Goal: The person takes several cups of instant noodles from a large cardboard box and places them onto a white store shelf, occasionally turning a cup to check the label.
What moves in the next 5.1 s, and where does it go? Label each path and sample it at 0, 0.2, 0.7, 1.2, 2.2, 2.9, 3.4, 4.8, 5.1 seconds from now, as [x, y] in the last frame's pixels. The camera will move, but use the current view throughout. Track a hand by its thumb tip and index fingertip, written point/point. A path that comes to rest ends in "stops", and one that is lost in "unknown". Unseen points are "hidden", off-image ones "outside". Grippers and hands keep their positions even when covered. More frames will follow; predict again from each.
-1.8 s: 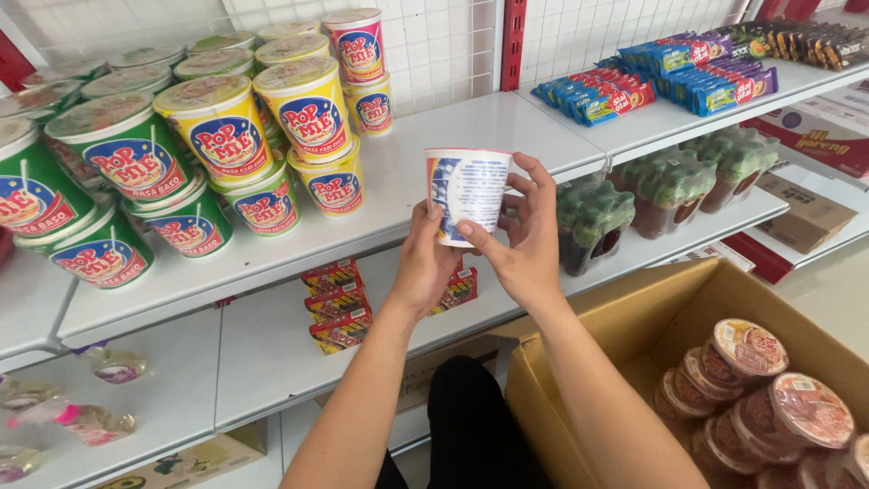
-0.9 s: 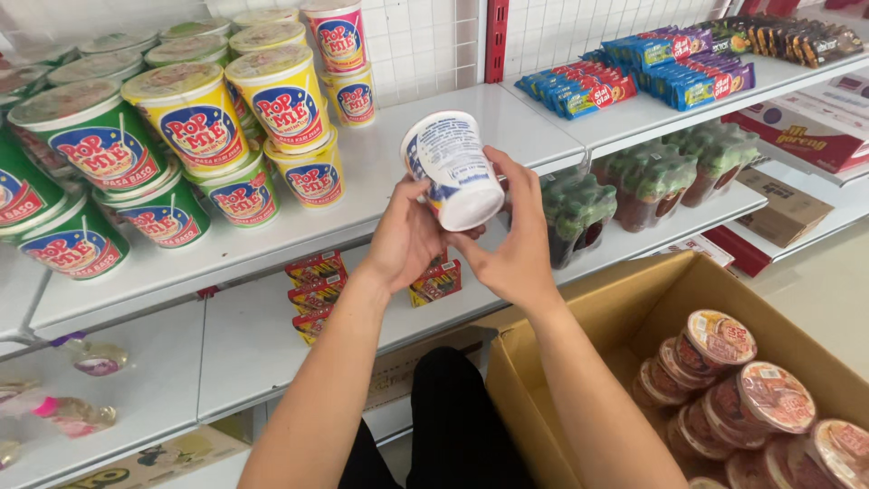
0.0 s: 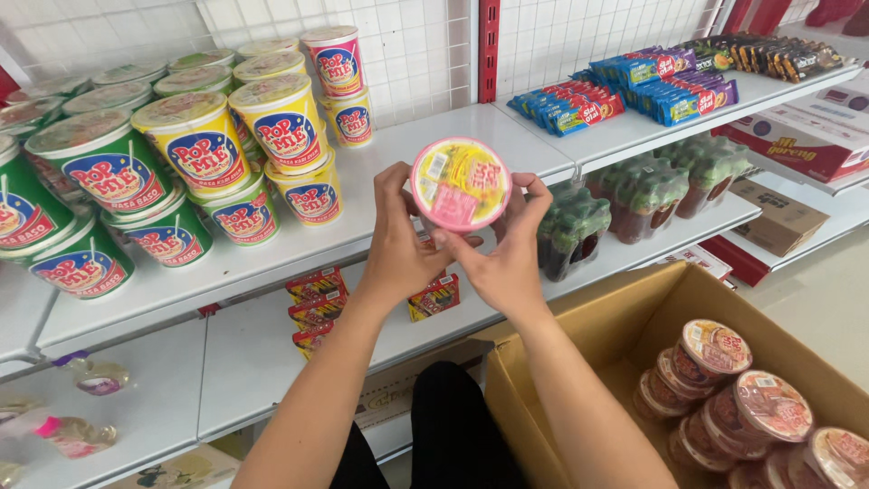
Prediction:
pink Pop Mie noodle cup: [460, 190] [439, 196] [438, 204] [411, 155] [358, 132] [354, 133] [357, 135] hidden hidden
left hand: [469, 237]/[414, 168] [463, 241]/[411, 164] [451, 245]/[399, 182] [414, 242]/[401, 213] [411, 264]/[399, 217] [409, 264]/[396, 220] [418, 255]/[399, 211] [664, 468]/[680, 458] [660, 454]/[669, 445]
right hand: [436, 240]/[509, 172] [452, 236]/[483, 169] [417, 250]/[481, 165] [394, 172]/[450, 131] [347, 154]/[385, 121] [346, 158]/[381, 123] [407, 134]/[438, 124] outside outside

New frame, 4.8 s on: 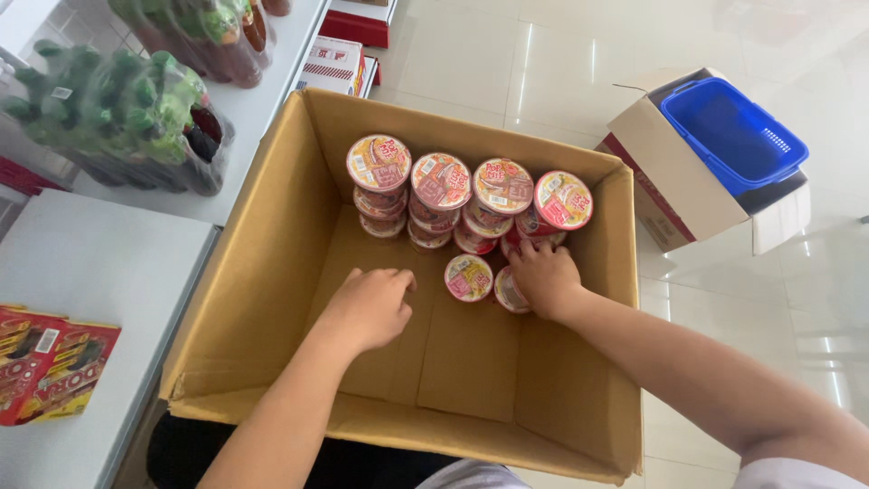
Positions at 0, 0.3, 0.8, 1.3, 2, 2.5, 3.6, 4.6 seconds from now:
pink Pop Mie noodle cup: hidden [517, 286] [392, 226] [358, 197] [344, 191] [346, 186] [342, 187] [349, 197]
left hand: [403, 304]/[409, 278] [394, 296]/[397, 275] [385, 260]/[384, 218] [378, 237]/[336, 201] [360, 220]/[317, 177] [348, 204]/[306, 168] [373, 232]/[320, 164] [372, 237]/[309, 170]
right hand: [528, 278]/[517, 259] [522, 311]/[512, 255] [414, 212]/[387, 152] [370, 204]/[390, 147] [370, 199]/[382, 158] [367, 202]/[371, 157] [369, 234]/[370, 152] [377, 228]/[371, 150]

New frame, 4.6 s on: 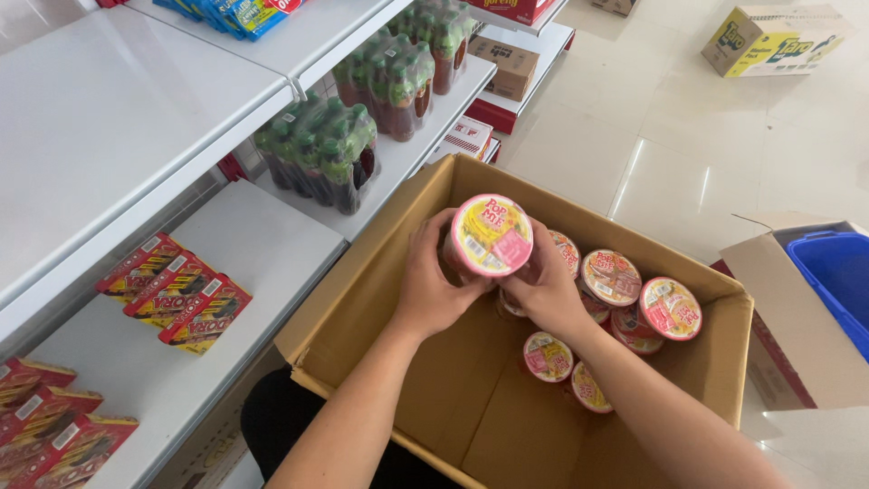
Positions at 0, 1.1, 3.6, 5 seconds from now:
pink Pop Mie noodle cup: [489, 240] [388, 220] outside hidden
left hand: [495, 279]/[463, 212] [332, 242]/[379, 225] [393, 307]/[394, 309] [487, 333]/[470, 327]
right hand: [496, 275]/[511, 210] [391, 248]/[433, 173] outside [556, 360]/[539, 334]

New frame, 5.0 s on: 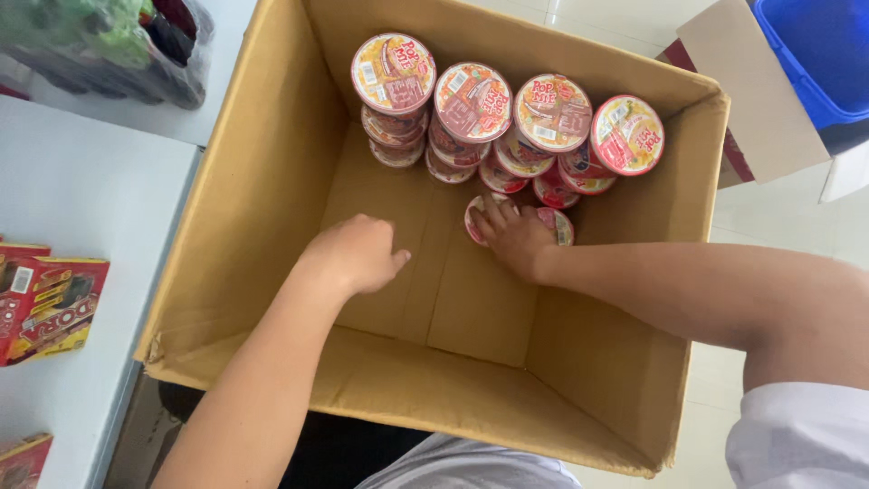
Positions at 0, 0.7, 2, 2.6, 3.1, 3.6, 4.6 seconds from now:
pink Pop Mie noodle cup: [487, 220] [426, 259] [284, 217] [278, 198] [297, 207] [306, 221] [330, 200]
left hand: [399, 259]/[383, 248] [383, 257]/[383, 218] [266, 169]/[301, 133] [309, 167]/[287, 132] [305, 195]/[276, 138] [351, 235]/[286, 138] [345, 195]/[344, 138]
right hand: [497, 235]/[476, 210] [443, 281]/[416, 221] [346, 218]/[360, 121] [354, 206]/[356, 129] [365, 201]/[354, 132] [346, 246]/[342, 136] [418, 140]/[391, 110]

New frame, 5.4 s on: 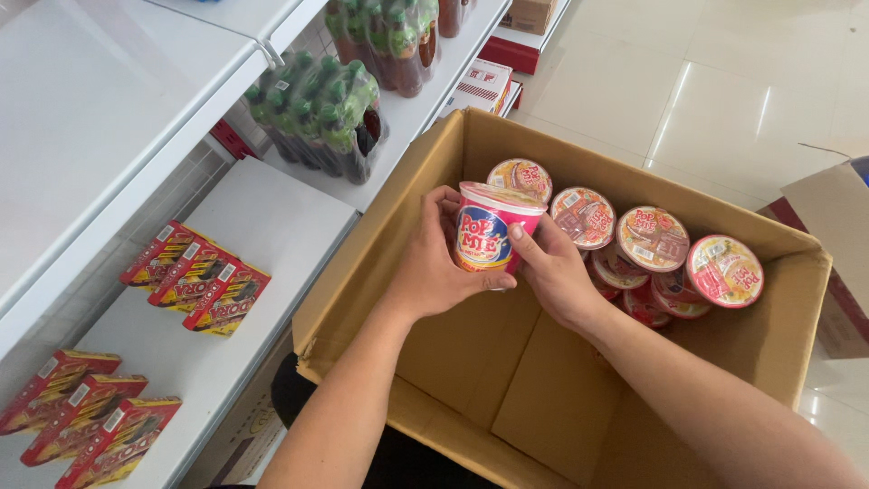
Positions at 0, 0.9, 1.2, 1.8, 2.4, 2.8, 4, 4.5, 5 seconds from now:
pink Pop Mie noodle cup: [494, 231] [498, 247] [431, 229] [76, 187] outside outside outside stops
left hand: [514, 283]/[459, 199] [380, 248]/[365, 246] [384, 254]/[376, 248] [299, 262]/[294, 252] [23, 325]/outside [19, 335]/outside [23, 331]/outside [408, 304]/[415, 306] [507, 322]/[498, 308]
right hand: [511, 224]/[501, 200] [503, 244]/[503, 206] [444, 240]/[431, 182] [77, 212]/[67, 86] outside outside outside [500, 256]/[496, 228] [616, 381]/[606, 338]

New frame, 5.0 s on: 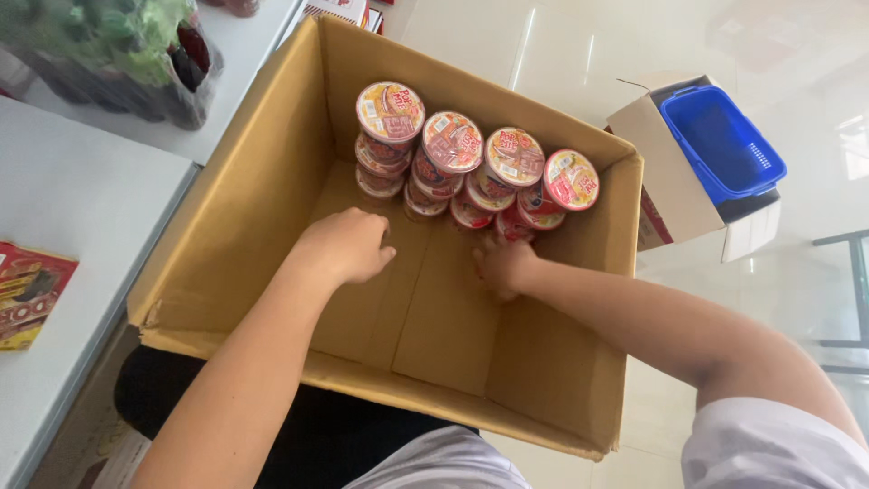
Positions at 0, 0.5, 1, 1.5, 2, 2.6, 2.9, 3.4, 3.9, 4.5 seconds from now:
pink Pop Mie noodle cup: [497, 268] [502, 268] [419, 257] [387, 176] [258, 152] outside hidden hidden hidden hidden
left hand: [389, 252]/[378, 242] [370, 253]/[364, 248] [394, 269]/[387, 233] [391, 227]/[368, 166] [317, 200]/[248, 115] outside outside outside outside outside
right hand: [492, 293]/[481, 258] [489, 272]/[486, 258] [424, 279]/[418, 222] [397, 203]/[409, 112] [319, 136]/[308, 103] outside outside outside outside outside

